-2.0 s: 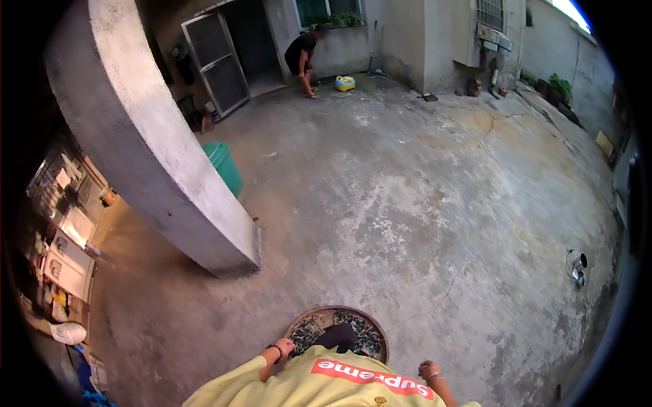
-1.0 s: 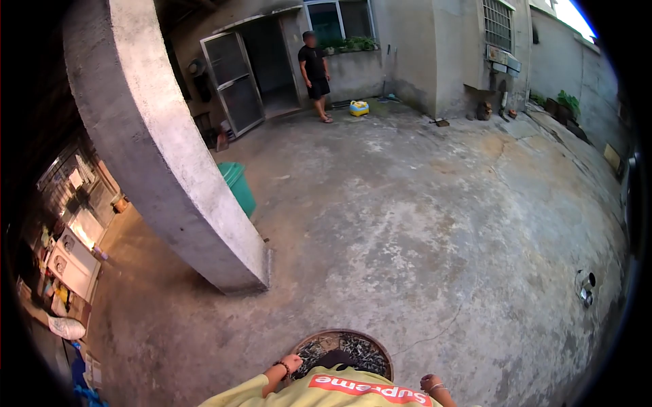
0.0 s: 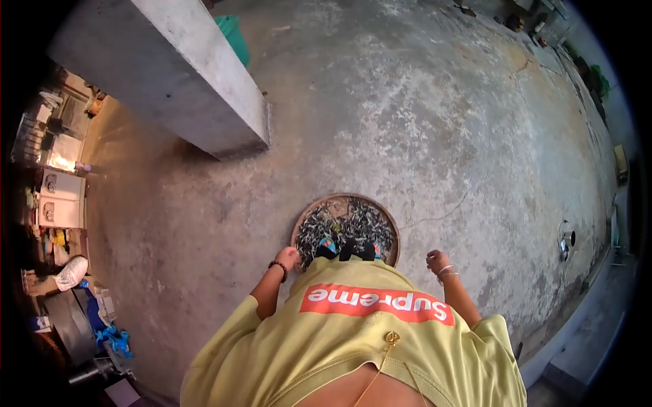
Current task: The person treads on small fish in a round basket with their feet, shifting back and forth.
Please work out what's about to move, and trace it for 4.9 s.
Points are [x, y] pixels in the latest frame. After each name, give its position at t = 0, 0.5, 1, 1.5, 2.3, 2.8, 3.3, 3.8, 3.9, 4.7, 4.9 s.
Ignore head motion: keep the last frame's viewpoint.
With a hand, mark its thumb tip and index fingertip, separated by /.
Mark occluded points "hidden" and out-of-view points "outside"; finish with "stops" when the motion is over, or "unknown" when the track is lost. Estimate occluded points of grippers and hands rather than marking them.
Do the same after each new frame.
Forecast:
left hand: [298, 253]/[297, 251] [276, 262]/[275, 261] [274, 245]/[275, 244] [266, 254]/[267, 253] [265, 264]/[267, 263] [264, 264]/[265, 264] [267, 267]/[268, 266] [266, 262]/[267, 260] [265, 262]/[266, 261] [270, 287]/[272, 287] [280, 280]/[280, 279]
right hand: [427, 259]/[428, 257] [397, 265]/[398, 263] [397, 271]/[399, 269] [389, 237]/[390, 235] [389, 242]/[390, 241] [373, 230]/[374, 229] [386, 254]/[387, 252] [387, 257]/[388, 254] [386, 257]/[388, 254] [366, 218]/[366, 215] [369, 205]/[369, 204]

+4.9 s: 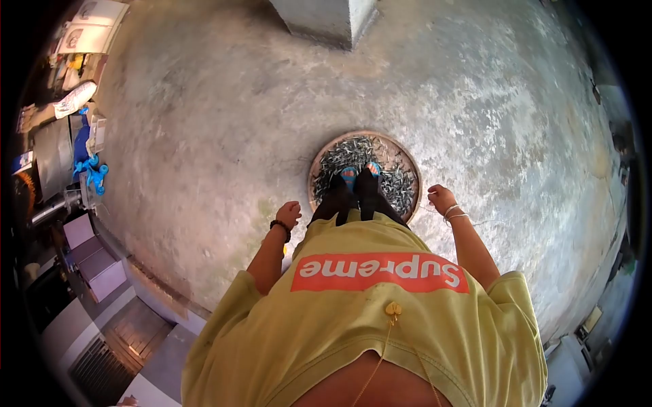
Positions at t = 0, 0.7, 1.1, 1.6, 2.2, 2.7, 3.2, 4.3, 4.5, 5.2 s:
left hand: [299, 206]/[298, 203] [308, 195]/[306, 191] [305, 190]/[304, 185] [274, 189]/[275, 187] [256, 188]/[258, 186] [253, 198]/[255, 196] [258, 184]/[260, 182] [261, 183]/[263, 181] [266, 178]/[267, 176] [306, 156]/[304, 154]
right hand: [430, 195]/[429, 193] [442, 203]/[441, 201] [437, 202]/[436, 200] [412, 181]/[412, 181] [388, 184]/[389, 183] [379, 186]/[381, 185] [390, 199]/[391, 198] [388, 201]/[391, 199] [392, 211]/[395, 209] [429, 212]/[429, 210]

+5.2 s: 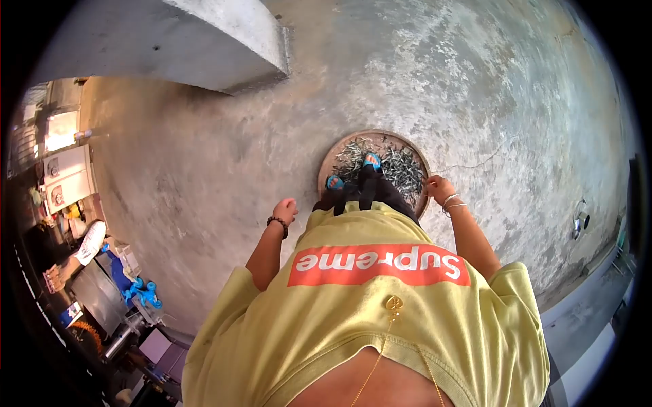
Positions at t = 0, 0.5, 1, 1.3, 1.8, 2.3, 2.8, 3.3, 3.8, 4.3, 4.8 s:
left hand: [294, 203]/[294, 200] [315, 179]/[313, 176] [321, 166]/[318, 163] [318, 162]/[316, 159] [316, 123]/[316, 123] [331, 147]/[329, 144] [319, 170]/[316, 165] [362, 134]/[360, 130] [335, 115]/[335, 113] [341, 122]/[340, 120] [354, 114]/[354, 112]
right hand: [427, 186]/[427, 183] [444, 203]/[444, 202] [436, 210]/[436, 208] [432, 215]/[432, 215] [417, 208]/[418, 207] [427, 231]/[428, 229] [422, 241]/[422, 240] [407, 253]/[407, 253] [398, 237]/[399, 236] [390, 238]/[392, 237] [379, 240]/[381, 239]

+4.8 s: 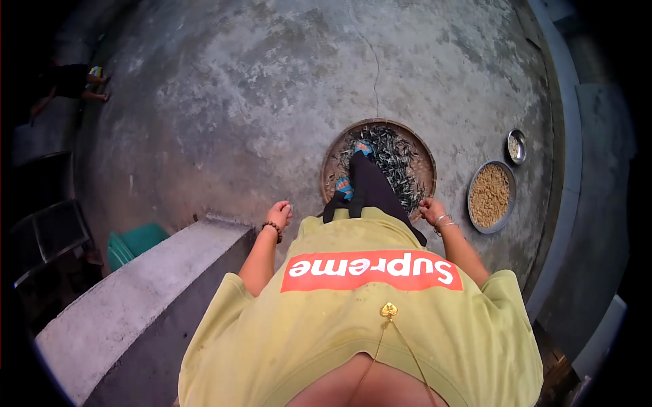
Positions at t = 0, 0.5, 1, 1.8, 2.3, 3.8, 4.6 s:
left hand: [289, 206]/[288, 203] [283, 213]/[282, 211] [293, 224]/[292, 222] [296, 207]/[296, 205] [289, 213]/[289, 210] [292, 217]/[292, 214] [288, 231]/[287, 229]
right hand: [420, 208]/[421, 205] [412, 196]/[413, 192] [422, 211]/[422, 209] [424, 207]/[424, 205] [422, 204]/[423, 202] [418, 187]/[418, 185] [414, 185]/[414, 182]

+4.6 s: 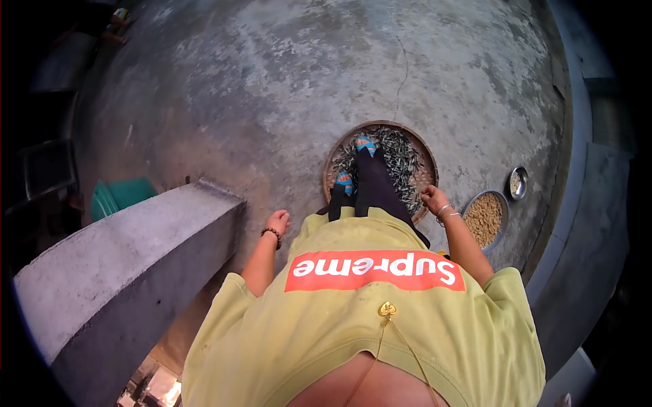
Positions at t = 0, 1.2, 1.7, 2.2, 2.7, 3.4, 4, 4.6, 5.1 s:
left hand: [288, 214]/[287, 212] [288, 198]/[287, 194] [285, 207]/[284, 204] [292, 209]/[292, 207] [298, 196]/[297, 194] [288, 197]/[286, 195] [271, 253]/[277, 232] [288, 266]/[294, 243] [296, 252]/[307, 234]
right hand: [422, 197]/[422, 194] [421, 210]/[423, 208] [420, 204]/[422, 201] [419, 214]/[421, 212] [429, 233]/[430, 230] [423, 186]/[425, 184] [416, 179]/[419, 177] [414, 185]/[414, 183] [432, 228]/[432, 227]

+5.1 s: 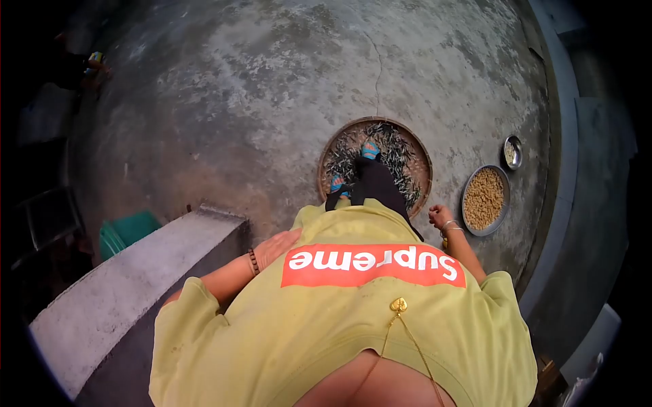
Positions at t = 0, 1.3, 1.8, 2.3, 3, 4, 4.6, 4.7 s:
left hand: [295, 258]/[303, 239] [305, 249]/[314, 233] [314, 240]/[324, 224] [358, 213]/[365, 196] [359, 198]/[369, 174] [356, 207]/[356, 179] [444, 244]/[435, 226] [447, 245]/[435, 229]
right hand: [429, 213]/[430, 211] [429, 219]/[430, 217] [435, 221]/[436, 220] [452, 187]/[451, 185] [457, 172]/[456, 170] [437, 123]/[436, 122] [474, 127]/[472, 126] [475, 128]/[473, 126]

